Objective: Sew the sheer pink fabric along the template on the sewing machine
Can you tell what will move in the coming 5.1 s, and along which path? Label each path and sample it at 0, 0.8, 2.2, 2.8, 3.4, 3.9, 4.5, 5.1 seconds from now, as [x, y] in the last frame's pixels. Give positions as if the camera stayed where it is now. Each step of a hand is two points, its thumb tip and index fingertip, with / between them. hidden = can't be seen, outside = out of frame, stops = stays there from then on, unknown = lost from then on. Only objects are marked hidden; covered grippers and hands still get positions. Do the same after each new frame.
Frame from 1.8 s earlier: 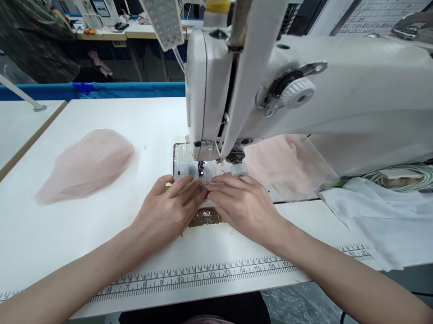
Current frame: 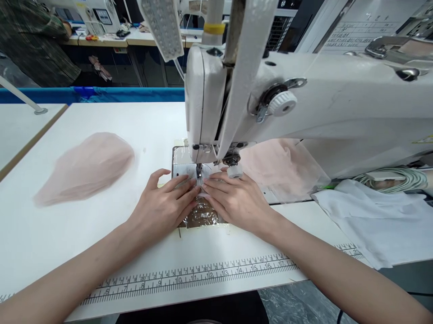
left hand: [195, 197]/[203, 188] [194, 192]/[202, 184] [189, 190]/[185, 184] [192, 193]/[194, 181] [199, 194]/[201, 184] [201, 198]/[204, 182] [198, 204]/[201, 189] [197, 196]/[197, 184]
right hand: [207, 192]/[203, 187] [207, 188]/[202, 181] [218, 182]/[221, 189] [224, 189]/[209, 187] [217, 191]/[204, 193] [220, 189]/[206, 183] [217, 189]/[203, 179] [212, 184]/[204, 187]

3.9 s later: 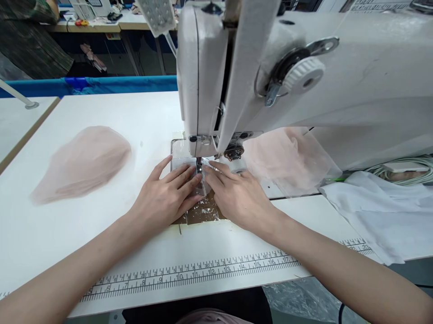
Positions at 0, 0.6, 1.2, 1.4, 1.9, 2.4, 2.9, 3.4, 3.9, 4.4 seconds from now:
left hand: [201, 194]/[203, 177] [198, 201]/[201, 184] [196, 193]/[197, 180] [201, 187]/[198, 176] [201, 174]/[200, 173] [196, 194]/[203, 186] [194, 196]/[203, 186] [192, 190]/[202, 180] [194, 197]/[203, 188] [192, 193]/[201, 182]
right hand: [220, 185]/[206, 177] [218, 184]/[203, 174] [213, 179]/[204, 182] [210, 171]/[204, 172] [207, 169]/[207, 170] [212, 189]/[207, 195] [212, 189]/[205, 194] [209, 184]/[203, 189] [209, 186]/[202, 186] [207, 184]/[202, 181]

